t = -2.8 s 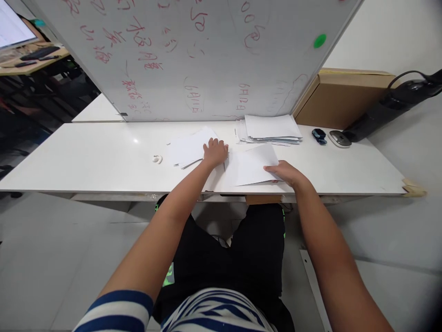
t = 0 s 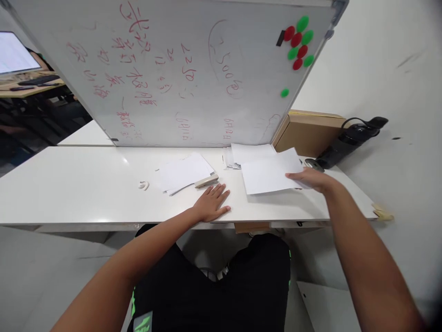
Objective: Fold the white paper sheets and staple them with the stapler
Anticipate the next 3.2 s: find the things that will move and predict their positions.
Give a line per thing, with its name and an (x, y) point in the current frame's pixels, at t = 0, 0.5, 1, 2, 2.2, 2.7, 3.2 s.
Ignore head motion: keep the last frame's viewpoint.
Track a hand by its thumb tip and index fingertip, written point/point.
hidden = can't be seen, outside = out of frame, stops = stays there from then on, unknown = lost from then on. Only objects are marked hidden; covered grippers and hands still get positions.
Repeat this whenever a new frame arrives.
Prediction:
white paper sheet: (185, 172) (185, 172) (185, 172) (185, 172) (185, 172) (180, 173) (184, 143)

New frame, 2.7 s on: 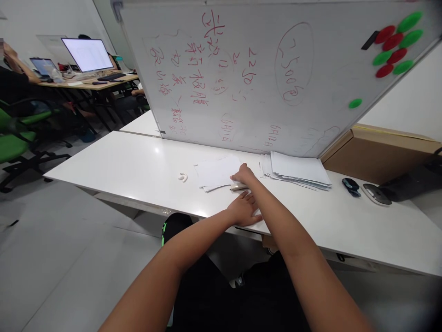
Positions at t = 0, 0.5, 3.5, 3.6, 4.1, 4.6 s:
white paper sheet: (219, 172) (236, 144) (257, 168) (257, 168) (262, 188) (263, 190)
white paper sheet: hidden (219, 176) (199, 139) (200, 138) (263, 174) (255, 178)
left hand: (265, 217)/(263, 201) (266, 218)/(265, 200) (194, 163)/(196, 161) (199, 163)/(201, 159) (232, 184)/(243, 180) (227, 177)/(219, 168)
right hand: (231, 178)/(242, 167) (258, 150)/(257, 156) (288, 178)/(282, 184) (287, 178)/(282, 184) (283, 182)/(278, 178) (282, 183)/(277, 178)

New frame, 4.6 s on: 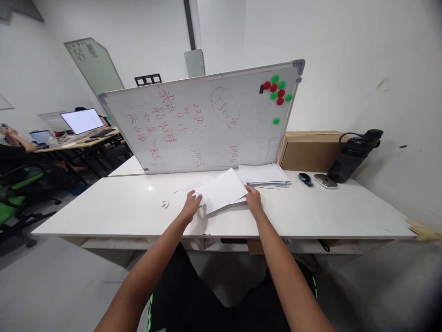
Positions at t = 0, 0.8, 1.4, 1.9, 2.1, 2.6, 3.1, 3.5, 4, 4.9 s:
white paper sheet: (222, 191) (218, 191) (224, 202) (224, 198) (240, 185) (240, 187) (240, 186) (236, 188) (245, 207) (246, 210)
printed white paper sheets: hidden hidden (194, 193) (194, 193) (194, 193) (197, 192) (196, 196) (196, 172) (227, 190) (224, 192)
left hand: (200, 195)/(194, 189) (201, 204)/(201, 205) (202, 207)/(203, 204) (207, 208)/(207, 210) (203, 206)/(207, 208) (195, 209)/(193, 205) (186, 196)/(186, 199) (195, 187)/(199, 183) (211, 207)/(209, 192) (207, 202)/(206, 203)
right hand: (245, 190)/(241, 187) (241, 189)/(238, 189) (240, 194)/(245, 184) (235, 202)/(237, 199) (245, 196)/(251, 196) (247, 197)/(252, 196) (245, 197)/(249, 194) (244, 198)/(247, 194) (246, 200)/(246, 196) (246, 205)/(247, 202)

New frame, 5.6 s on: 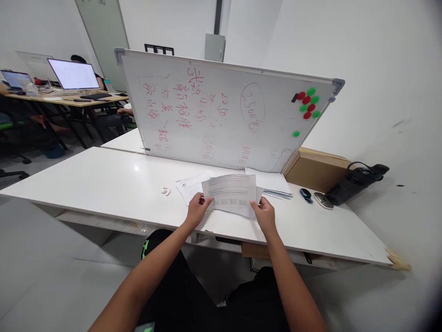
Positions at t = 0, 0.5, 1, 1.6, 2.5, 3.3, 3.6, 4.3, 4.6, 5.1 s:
white stapler: hidden hidden hidden hidden (228, 208) (219, 206) (220, 205) (226, 194) stops
printed white paper sheets: (231, 194) (236, 203) (241, 204) (239, 205) (256, 198) (257, 200) (246, 209) (243, 214) stops
left hand: (212, 199)/(209, 201) (215, 203)/(211, 202) (221, 211)/(221, 206) (221, 211)/(222, 209) (225, 211)/(224, 205) (220, 210)/(215, 204) (219, 206)/(218, 202) (224, 195)/(221, 181) (228, 191)/(222, 184) (228, 196)/(223, 188)
right hand: (253, 203)/(253, 199) (255, 208)/(258, 201) (257, 210)/(258, 205) (250, 212)/(251, 209) (270, 213)/(269, 209) (268, 213)/(268, 209) (255, 212)/(256, 211) (257, 214)/(258, 213) stops

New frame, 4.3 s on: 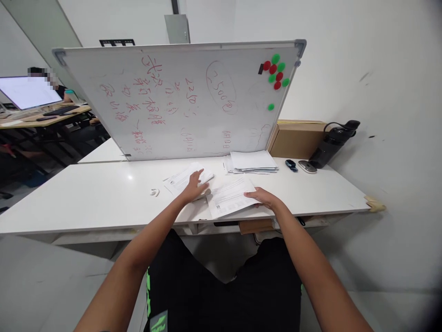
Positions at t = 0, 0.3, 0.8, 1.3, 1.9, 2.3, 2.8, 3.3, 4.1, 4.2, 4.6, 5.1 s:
left hand: (208, 183)/(204, 170) (214, 179)/(208, 173) (215, 183)/(210, 177) (216, 184)/(209, 177) (216, 183)/(210, 177) (217, 183)/(210, 177) (218, 183)/(211, 177) (217, 183)/(210, 177) (214, 180)/(212, 183) stops

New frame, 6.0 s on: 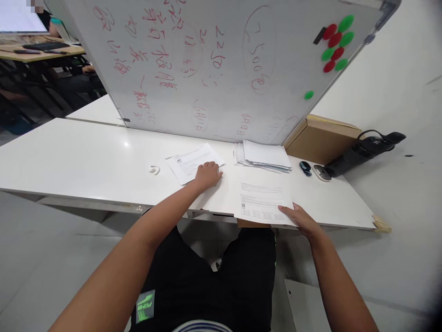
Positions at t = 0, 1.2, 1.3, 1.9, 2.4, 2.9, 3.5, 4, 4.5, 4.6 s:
white stapler: (218, 168) (218, 167) (219, 167) (219, 168) (226, 171) (228, 181) (216, 187) (217, 182) stops
printed white paper sheets: (264, 198) (263, 154) (264, 155) stops
printed white paper sheet: (195, 161) (195, 161) (195, 161) (195, 161) (203, 160) (222, 159) (228, 156) stops
left hand: (221, 172)/(218, 169) (222, 170)/(219, 169) (222, 170)/(219, 170) (222, 171)/(219, 173) (227, 175)/(226, 173) (229, 189)/(235, 180) (217, 191)/(220, 184) (216, 183)/(215, 182) (215, 181)/(215, 178) (215, 179)/(215, 177)
right hand: (278, 205)/(275, 202) (279, 156)/(281, 155) (279, 156)/(281, 155) (272, 159)/(289, 146) (232, 163)/(230, 168) (237, 169)/(236, 167) (244, 168)/(243, 165) stops

